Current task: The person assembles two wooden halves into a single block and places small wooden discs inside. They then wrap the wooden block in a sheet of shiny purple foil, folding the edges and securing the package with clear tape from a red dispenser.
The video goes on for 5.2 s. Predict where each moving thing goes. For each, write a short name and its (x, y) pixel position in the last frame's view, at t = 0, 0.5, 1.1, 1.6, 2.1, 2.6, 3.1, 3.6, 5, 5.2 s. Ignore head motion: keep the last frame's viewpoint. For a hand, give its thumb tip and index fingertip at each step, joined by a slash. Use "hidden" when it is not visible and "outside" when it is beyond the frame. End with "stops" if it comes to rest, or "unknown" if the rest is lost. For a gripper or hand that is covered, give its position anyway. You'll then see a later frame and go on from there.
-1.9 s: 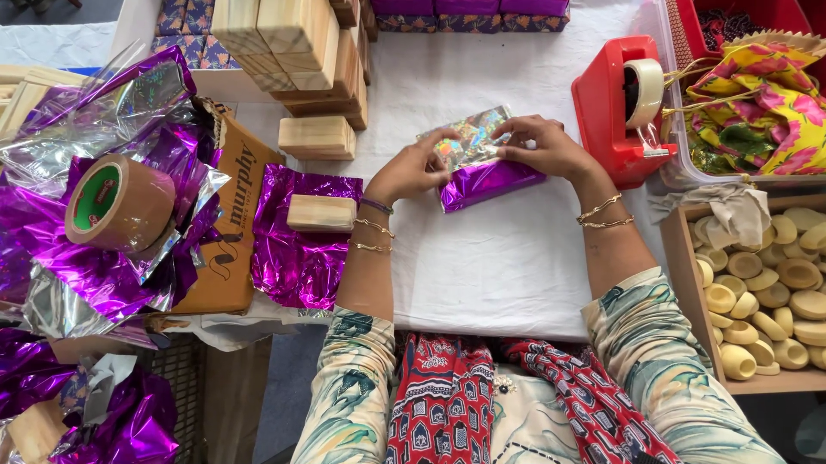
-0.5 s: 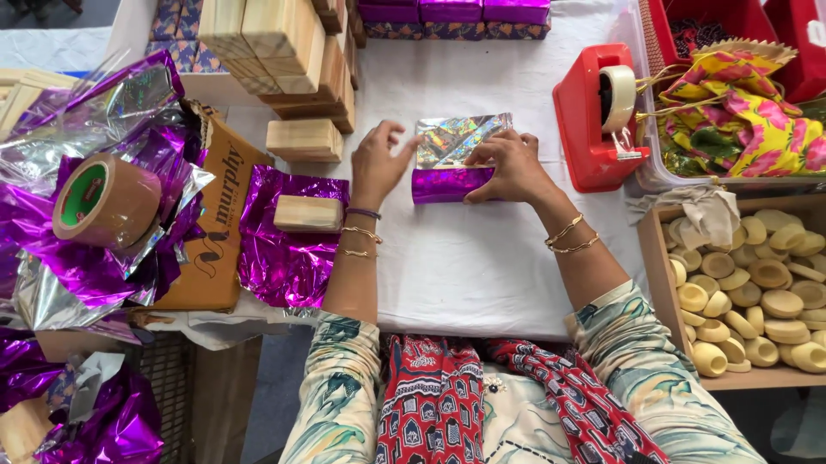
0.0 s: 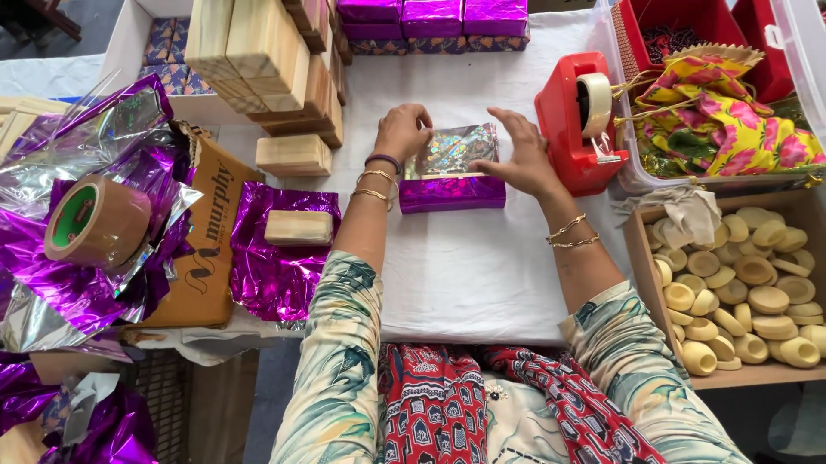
wooden block wrapped in purple foil: (450, 175) (448, 176) (445, 177) (445, 180) (445, 180) (448, 178) (452, 177) (450, 188) (443, 162) (444, 159)
left hand: (432, 129)/(425, 117) (440, 135)/(430, 109) (443, 176)/(435, 178) (439, 171)/(437, 173) (440, 170)/(437, 173) (444, 179)/(438, 177) (419, 143)/(413, 129) (414, 181)/(416, 178) (431, 177)/(438, 169) (432, 176)/(439, 169)
right hand: (468, 168)/(488, 111) (452, 209)/(452, 187) (451, 205)/(443, 141) (459, 216)/(442, 141) (460, 216)/(443, 146) (462, 214)/(446, 147) (482, 140)/(493, 123) (494, 170)/(490, 142) (504, 167)/(499, 164) (505, 139)/(484, 122)

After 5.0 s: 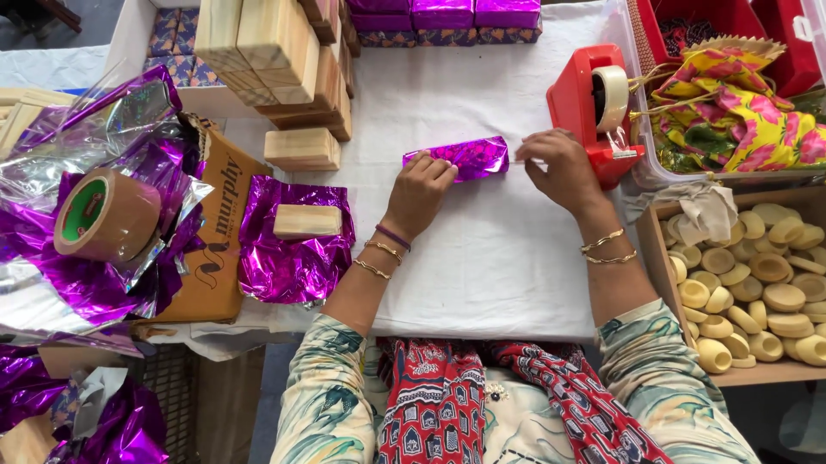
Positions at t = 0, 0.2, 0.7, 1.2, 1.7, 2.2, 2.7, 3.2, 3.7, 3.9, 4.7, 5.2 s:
wooden block wrapped in purple foil: (458, 160) (460, 157) (459, 159) (463, 180) (460, 180) (455, 178) (462, 172) stops
left hand: (446, 175)/(454, 167) (447, 174)/(454, 166) (446, 174)/(452, 167) (448, 183)/(453, 181) (453, 174)/(452, 171) (421, 183)/(420, 148) (451, 189)/(449, 178) (451, 183)/(449, 173) stops
right hand: (520, 164)/(516, 161) (522, 136)/(501, 119) (491, 170)/(487, 129) (473, 192)/(461, 149) (475, 190)/(470, 175) (475, 186)/(471, 172) (474, 183)/(472, 176) (630, 133)/(638, 133) (628, 130)/(635, 134) (659, 128)/(660, 134) (633, 133)/(637, 138) (632, 140)/(669, 116)

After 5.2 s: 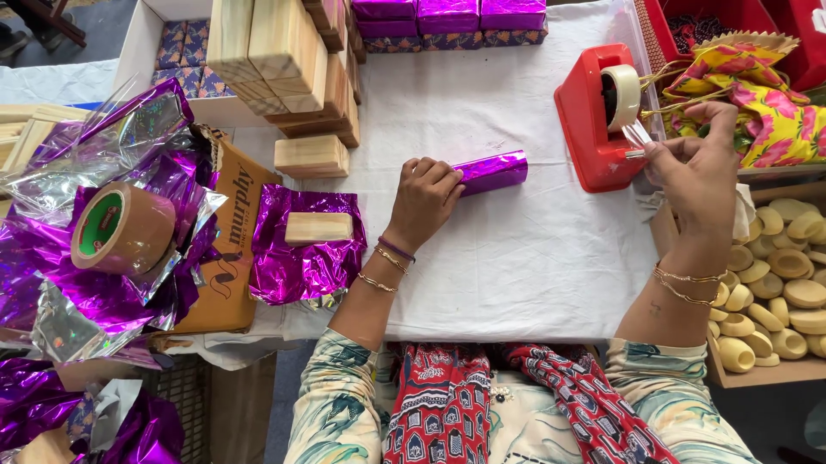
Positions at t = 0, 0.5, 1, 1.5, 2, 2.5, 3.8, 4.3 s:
right hand: (650, 143)/(688, 119) (647, 162)/(685, 141) (654, 179)/(669, 163) (639, 177)/(636, 170) (633, 181)/(627, 184) (493, 191)/(496, 187) (496, 208)/(484, 186) (494, 220)/(477, 187)

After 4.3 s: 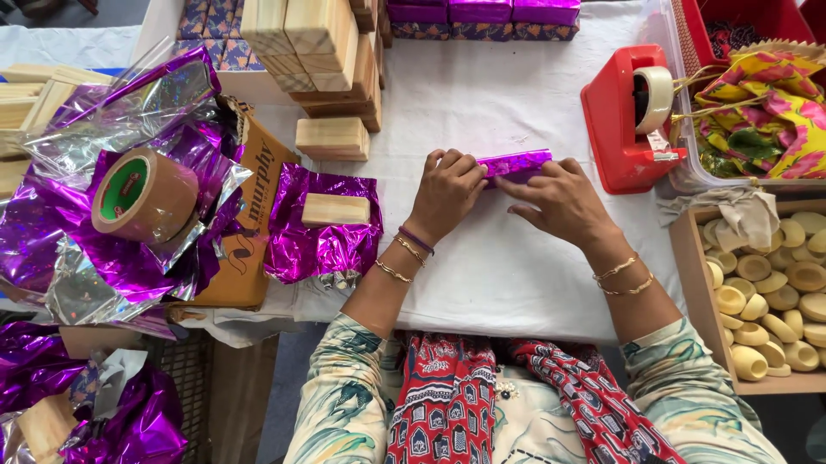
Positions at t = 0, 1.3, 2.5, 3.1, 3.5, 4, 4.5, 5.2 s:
wooden block wrapped in purple foil: (501, 169) (485, 166) (494, 156) stops
left hand: (484, 182)/(483, 170) (492, 158)/(493, 144) (484, 142)/(493, 135) (464, 134)/(488, 106) (486, 141)/(473, 146) (490, 140)/(468, 120) (487, 146)/(473, 108) (493, 149)/(475, 119)
right hand: (511, 212)/(496, 177) (489, 179)/(507, 147) (497, 155)/(507, 126) (503, 143)/(519, 131) (499, 146)/(520, 134) (496, 147)/(520, 137) (497, 146)/(521, 137) (525, 103)/(552, 83)

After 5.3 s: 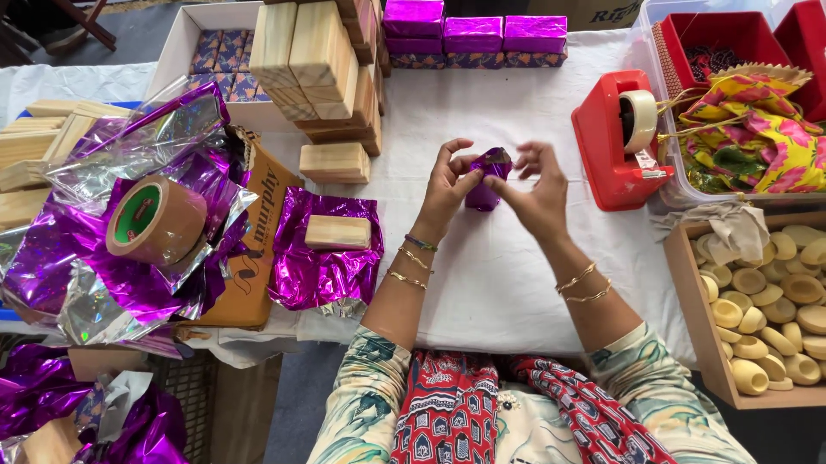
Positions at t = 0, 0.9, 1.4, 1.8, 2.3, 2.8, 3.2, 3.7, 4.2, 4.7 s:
left hand: (482, 172)/(471, 143) (479, 169)/(484, 149) (483, 184)/(489, 171) (484, 175)/(484, 151) (482, 172)/(485, 163) stops
right hand: (487, 175)/(519, 146) (479, 185)/(484, 175) (489, 180)/(505, 158) (491, 180)/(492, 172) (640, 141)/(636, 144) (647, 155)/(657, 160) (652, 156)/(662, 159) (675, 159)/(704, 138) (660, 174)/(684, 154) (538, 195)/(542, 186)

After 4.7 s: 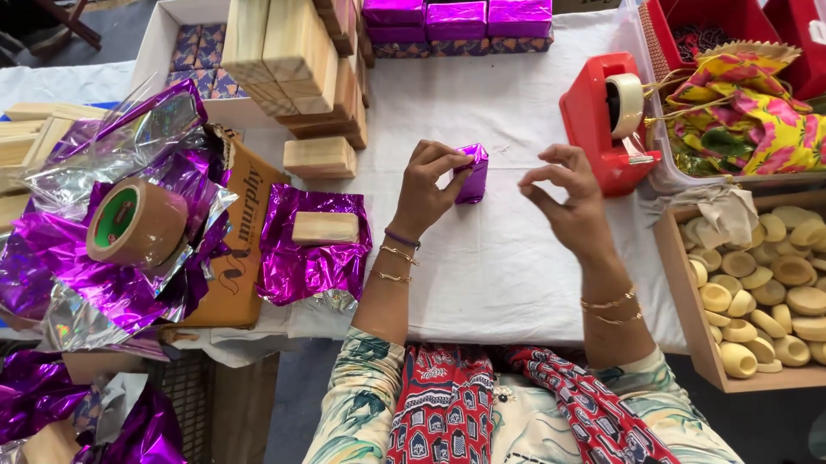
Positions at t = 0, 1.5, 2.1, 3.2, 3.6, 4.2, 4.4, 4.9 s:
wooden block wrapped in purple foil: (471, 173) (476, 171) (472, 169) (478, 143) (474, 158) (471, 166) (471, 173) (463, 158)
left hand: (470, 170)/(472, 157) (471, 170)/(476, 157) (472, 171)/(468, 145) (474, 170)/(461, 140) (481, 181)/(464, 125) (472, 167)/(455, 160) (476, 168)/(457, 167) (468, 166)/(459, 135)
right hand: (527, 187)/(530, 178) (486, 163)/(506, 171) (486, 165)/(509, 177) (482, 175)/(535, 97) (479, 175)/(489, 141) (470, 185)/(475, 155) (468, 186)/(472, 158) (469, 176)/(479, 150)

